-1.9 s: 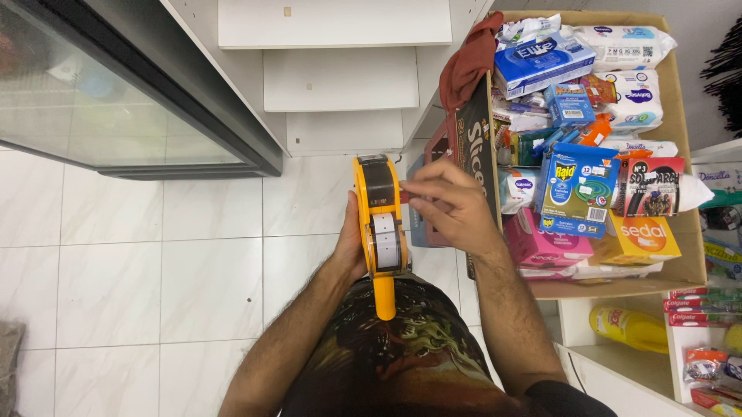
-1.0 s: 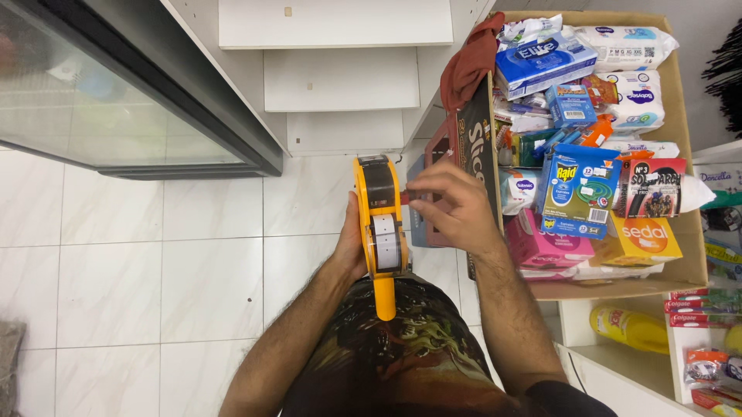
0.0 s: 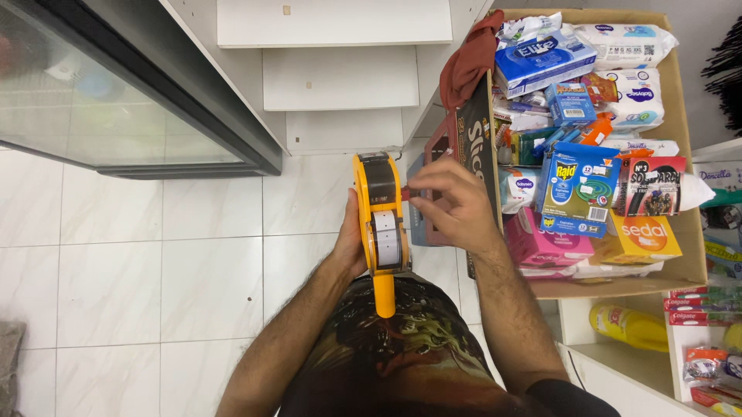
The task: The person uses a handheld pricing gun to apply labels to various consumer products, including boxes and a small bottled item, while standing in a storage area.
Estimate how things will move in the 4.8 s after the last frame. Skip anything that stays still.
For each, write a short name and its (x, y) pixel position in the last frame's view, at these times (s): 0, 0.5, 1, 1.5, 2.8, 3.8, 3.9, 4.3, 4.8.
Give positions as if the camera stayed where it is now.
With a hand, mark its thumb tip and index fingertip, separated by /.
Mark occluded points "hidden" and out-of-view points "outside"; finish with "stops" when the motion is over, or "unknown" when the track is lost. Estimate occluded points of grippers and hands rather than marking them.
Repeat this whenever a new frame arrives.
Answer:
yellow pricing gun: (380, 218) (380, 218) (379, 218) (380, 219) (378, 221) (372, 220) (371, 221) (369, 223) (365, 225)
left hand: (351, 188)/(397, 200) (352, 189)/(396, 201) (350, 187)/(396, 200) (352, 191)/(395, 204) (350, 193)/(395, 207) (342, 189)/(389, 199) (339, 189)/(387, 198) (338, 189)/(387, 200) (336, 196)/(383, 210)
right hand: (412, 195)/(410, 180) (412, 194)/(407, 177) (407, 194)/(406, 181) (409, 197)/(409, 185) (406, 202)/(408, 190) (354, 271)/(398, 174) (354, 272)/(397, 175) (353, 268)/(390, 175) (394, 213)/(384, 194)

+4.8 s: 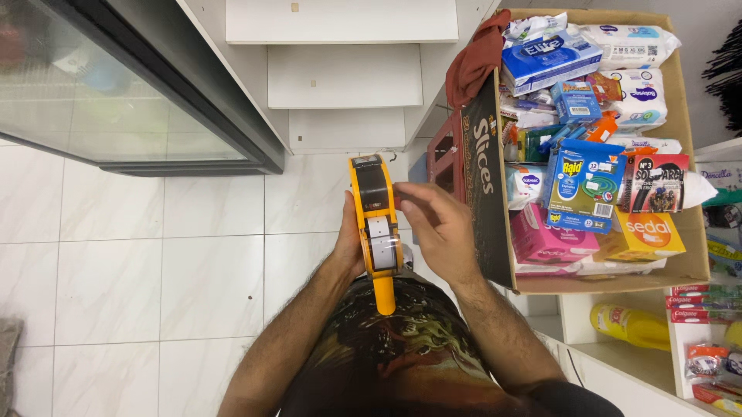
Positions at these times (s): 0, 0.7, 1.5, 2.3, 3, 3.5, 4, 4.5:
yellow pricing gun: (376, 217) (365, 218) (333, 151) (368, 83) (355, 17) outside outside outside
left hand: (346, 189)/(392, 204) (333, 184)/(381, 201) (292, 125)/(347, 121) (297, 24)/(288, 21) outside outside outside outside
right hand: (406, 204)/(396, 184) (393, 200)/(385, 184) (328, 215)/(336, 214) (355, 133)/(354, 127) (334, 56)/(334, 41) (345, 23)/outside (341, 23)/(344, 10) (337, 20)/(342, 16)

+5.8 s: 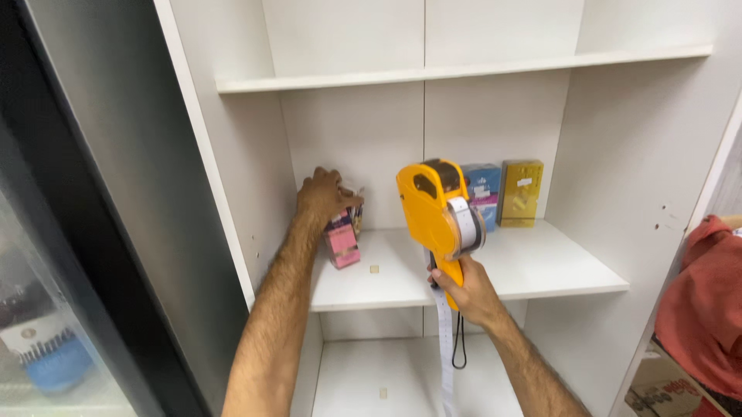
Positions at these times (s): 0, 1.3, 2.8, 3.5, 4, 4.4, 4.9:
gold and white perfume box: (352, 213) (387, 219) outside outside outside outside outside
pink perfume box: (341, 241) (381, 257) hidden outside outside outside outside
left hand: (368, 202)/(339, 183) (397, 211)/(368, 198) outside outside outside outside outside
right hand: (427, 263)/(432, 267) (442, 277)/(439, 277) unknown

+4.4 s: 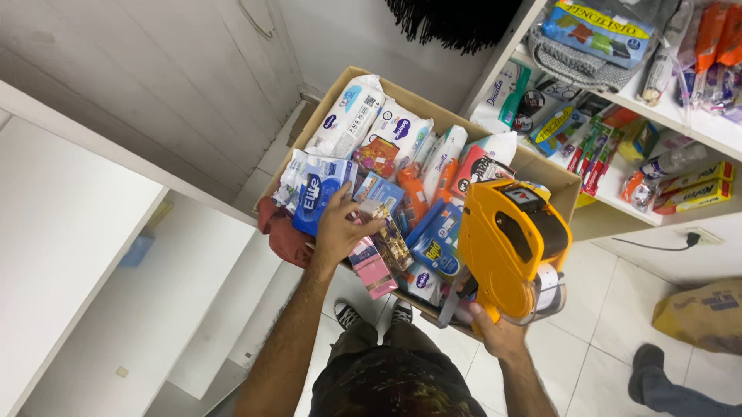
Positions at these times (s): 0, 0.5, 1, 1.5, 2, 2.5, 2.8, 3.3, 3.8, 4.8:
yellow pricing gun: (514, 249) (521, 241) (527, 241) (537, 242) (538, 250) (532, 249) (535, 249) (521, 241) (505, 247) (495, 270)
gold and white perfume box: (388, 237) (384, 240) (376, 238) (382, 197) (387, 189) (387, 184) (393, 175) (390, 209) (407, 225) (427, 214)
pink perfume box: (371, 266) (436, 283) (480, 296) (497, 262) (488, 250) stops
left hand: (384, 223)/(373, 206) (377, 225)/(369, 209) (370, 221)/(354, 215) (374, 167)/(345, 184) (388, 155)/(362, 175) (385, 153)/(366, 171) (389, 155)/(370, 156) (358, 180)/(394, 170) (372, 199)/(411, 184) (389, 189)/(429, 164)
right hand: (471, 303)/(479, 285) (488, 297)/(491, 278) (493, 294)/(495, 289) (504, 295)/(505, 293) (507, 301)/(505, 296) (502, 303)/(503, 298) (503, 302)/(503, 298) (490, 298)/(488, 305) (482, 313)/(489, 319) (487, 325)/(472, 304)

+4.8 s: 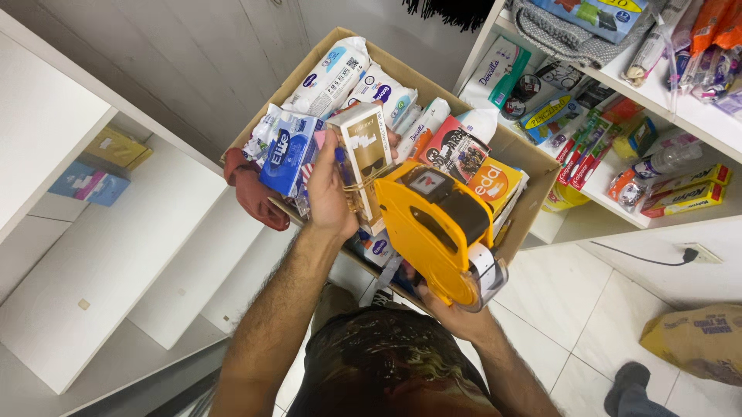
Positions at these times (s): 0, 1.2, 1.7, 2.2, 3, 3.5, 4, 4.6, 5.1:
yellow pricing gun: (438, 235) (456, 236) (431, 250) (470, 233) (485, 240) hidden hidden hidden hidden
gold and white perfume box: (368, 164) (355, 164) (352, 160) (348, 173) (371, 201) (379, 207) (399, 232) (412, 239) (411, 240)
left hand: (327, 131)/(375, 113) (313, 125)/(366, 116) (309, 125)/(361, 109) (308, 134)/(350, 124) (330, 156)/(381, 154) (339, 172)/(383, 155) (369, 217)/(403, 170) (385, 229)/(423, 180) (382, 229)/(414, 180)
right hand: (421, 289)/(411, 268) (436, 286)/(434, 283) (425, 305)/(418, 286) (450, 311)/(430, 269) (465, 320)/(439, 296) unknown

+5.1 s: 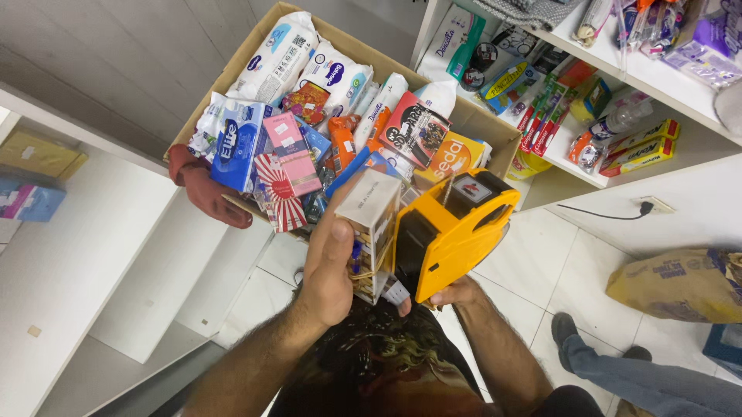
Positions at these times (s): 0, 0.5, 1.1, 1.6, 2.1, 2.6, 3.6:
yellow pricing gun: hidden hidden (454, 236) (445, 214) (439, 195) (442, 193) (458, 205)
gold and white perfume box: (370, 234) (373, 238) (372, 235) (356, 210) (339, 177) (366, 168) (340, 139)
left hand: (336, 227)/(369, 169) (345, 242)/(372, 176) (344, 230)/(372, 173) (324, 172)/(369, 164) (343, 150)/(329, 137) (377, 136)/(360, 123) (349, 112)/(330, 103)

